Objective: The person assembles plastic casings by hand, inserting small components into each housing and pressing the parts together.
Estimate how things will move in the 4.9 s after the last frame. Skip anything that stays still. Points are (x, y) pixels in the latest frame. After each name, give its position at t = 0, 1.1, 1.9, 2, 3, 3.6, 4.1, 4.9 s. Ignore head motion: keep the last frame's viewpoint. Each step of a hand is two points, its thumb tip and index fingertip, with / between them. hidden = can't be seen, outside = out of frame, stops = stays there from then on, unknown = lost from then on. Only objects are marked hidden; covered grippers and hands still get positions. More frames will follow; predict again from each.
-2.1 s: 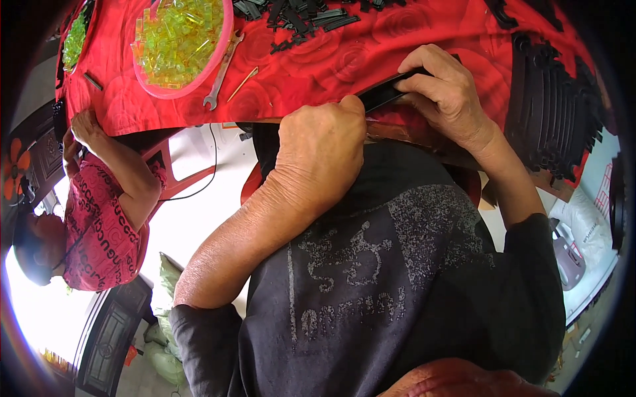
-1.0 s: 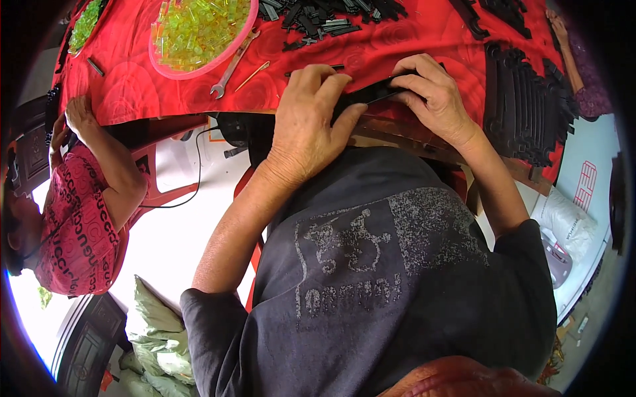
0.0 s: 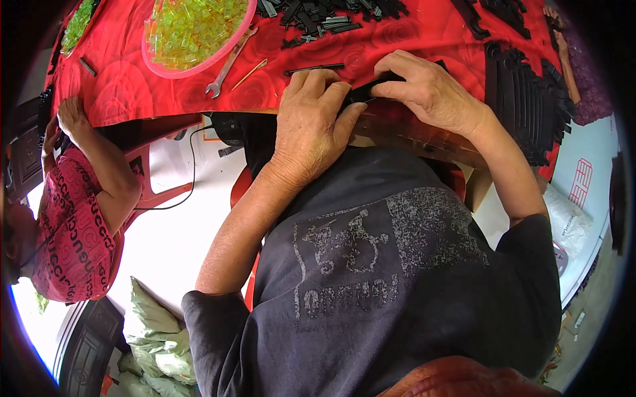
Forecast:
long black plastic casing: (366, 91) (401, 81) (542, 125) (542, 125) hidden hidden hidden hidden
long black plastic casing: (466, 14) (466, 14) (466, 14) (466, 14) outside (436, 6) (437, 8) (418, 27)
right hand: (397, 93)/(378, 88) (415, 92)/(405, 84) (544, 109)/(549, 107) (544, 109)/(550, 107) (458, 7)/outside (438, 28)/(448, 24) (450, 29)/(419, 22) (393, 49)/(388, 37)

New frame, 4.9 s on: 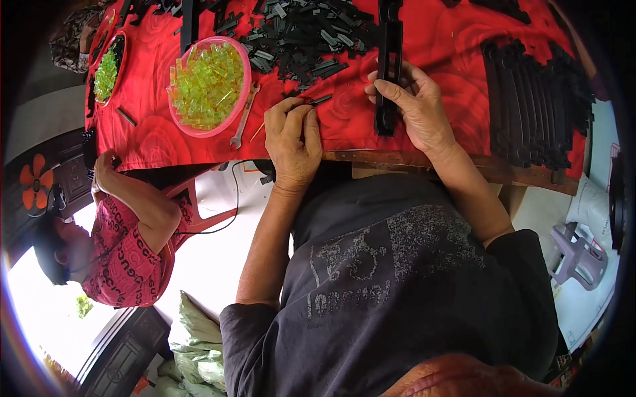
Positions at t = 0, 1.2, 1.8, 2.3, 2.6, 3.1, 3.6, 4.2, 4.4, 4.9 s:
long black plastic casing: (390, 60) (396, 58) (378, 62) (381, 69) (382, 70) (384, 67) (400, 76) (441, 132) (440, 129) (451, 126)
left hand: (311, 114)/(309, 107) (230, 79)/(221, 78) (354, 65)/(349, 56) (368, 61)/(362, 52) (370, 63)/(365, 56) (383, 82)/(368, 55) (402, 99)/(381, 59) (429, 140)/(420, 102) unknown
right hand: (380, 82)/(377, 69) (389, 79)/(375, 67) (374, 90)/(368, 61) (373, 94)/(369, 64) (372, 94)/(368, 64) (375, 95)/(370, 67) (386, 101)/(382, 73) (417, 140)/(415, 107) (420, 141)/(418, 104) (421, 138)/(421, 97)

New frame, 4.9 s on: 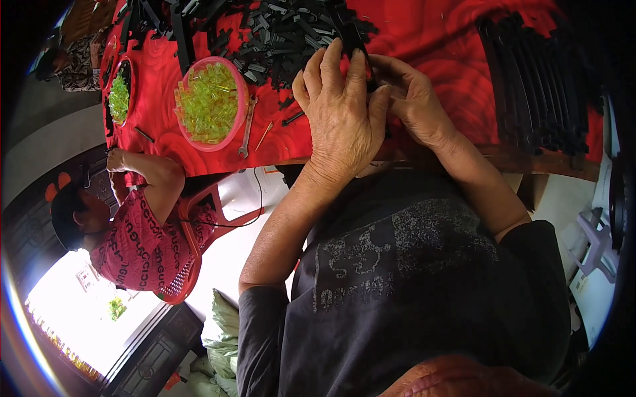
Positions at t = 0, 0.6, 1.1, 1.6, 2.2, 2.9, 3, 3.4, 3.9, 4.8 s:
long black plastic casing: (367, 67) (372, 68) (367, 60) (366, 65) (367, 65) (365, 70) (365, 71) (357, 61) (357, 58) (344, 71)
left hand: (382, 89)/(360, 52) (386, 94)/(362, 53) (386, 98)/(368, 62) (385, 103)/(368, 68) (382, 111)/(370, 77) (388, 109)/(370, 79) (389, 108)/(370, 78) (388, 100)/(362, 60) (384, 96)/(360, 60) (345, 76)/(333, 74)
right hand: (371, 95)/(363, 57) (374, 92)/(363, 55) (375, 94)/(365, 56) (376, 101)/(365, 62) (373, 96)/(367, 57) (376, 95)/(362, 55) (376, 95)/(362, 55) (372, 90)/(360, 51) (371, 90)/(360, 49) (356, 88)/(342, 54)

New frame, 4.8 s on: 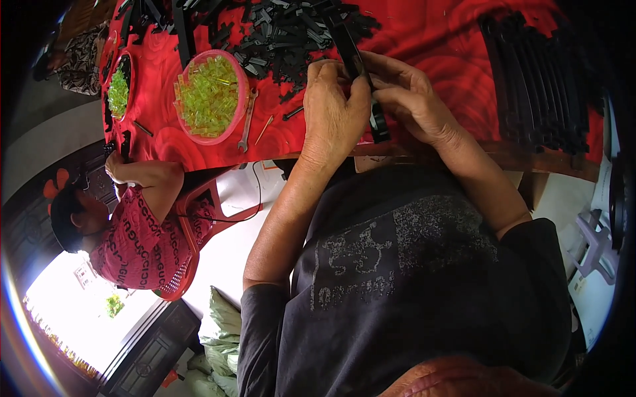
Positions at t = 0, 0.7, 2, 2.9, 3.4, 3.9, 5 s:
long black plastic casing: (359, 71) (335, 49) (341, 58) (341, 58) (341, 58) (339, 58) (340, 63)
left hand: (360, 77)/(347, 74) (341, 58)/(329, 54) (342, 70)/(335, 70) (343, 63)/(336, 67) (345, 61)/(337, 71) (343, 60)/(336, 66) (340, 75)/(335, 70)
right hand: (371, 91)/(356, 54) (344, 55)/(332, 44) (350, 52)/(336, 50) (355, 49)/(338, 53) (353, 45)/(338, 53) (352, 46)/(338, 53) (345, 48)/(334, 54)

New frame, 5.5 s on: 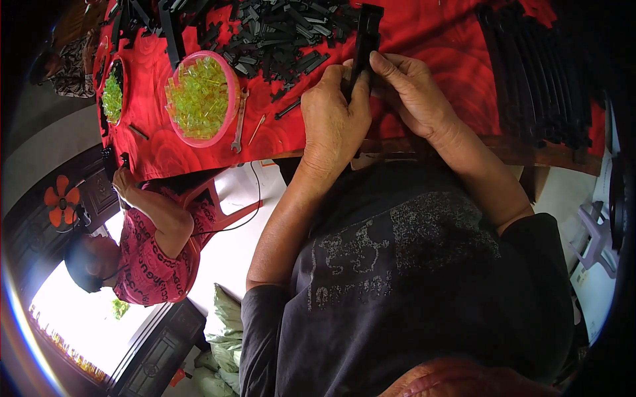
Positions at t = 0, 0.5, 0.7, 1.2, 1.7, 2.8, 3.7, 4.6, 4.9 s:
long black plastic casing: (359, 71) (361, 73) (361, 75) (359, 75) (359, 75) (349, 81) (349, 76) (356, 80) (356, 80)
left hand: (363, 75)/(355, 80) (365, 74)/(354, 79) (363, 84)/(355, 80) (359, 88)/(353, 78) (358, 93)/(351, 78) (335, 95)/(347, 90) (348, 109)/(340, 89) (277, 107)/(276, 99) (284, 97)/(282, 91)
right hand: (373, 55)/(356, 64) (373, 57)/(358, 64) (371, 58)/(356, 64) (369, 57)/(353, 62) (368, 58)/(353, 64) (367, 53)/(349, 51) (374, 49)/(349, 52) (374, 44)/(348, 44) (373, 44)/(348, 44)

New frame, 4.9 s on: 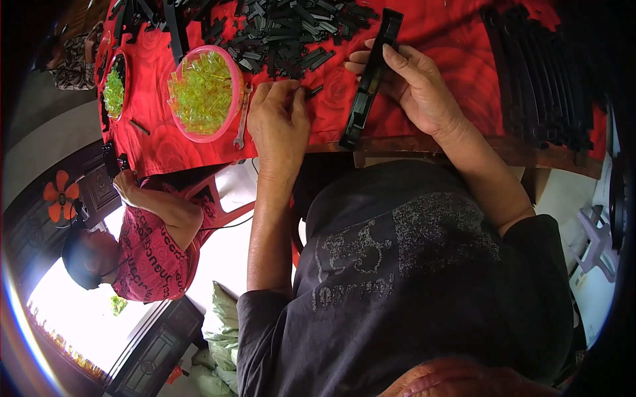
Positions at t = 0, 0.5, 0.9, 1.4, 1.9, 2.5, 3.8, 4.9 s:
long black plastic casing: (371, 79) (367, 79) (365, 79) (363, 79) (362, 78) (362, 80) (368, 88) (359, 94)
small flat black plastic insert: (322, 61) (322, 61) (320, 60) (321, 65) (321, 65) (341, 75) hidden hidden
left hand: (299, 94)/(296, 88) (314, 76)/(310, 67) (310, 71)/(306, 66) (314, 74)/(308, 70) (314, 75)/(310, 68) (332, 87)/(328, 89) (346, 121)/(346, 116) (331, 128)/(333, 121)
right hand: (388, 45)/(363, 45) (384, 44)/(361, 49) (380, 45)/(358, 49) (378, 44)/(356, 48) (377, 44)/(355, 47) (376, 50)/(355, 49) (379, 53)/(365, 56) (383, 64)/(375, 56)

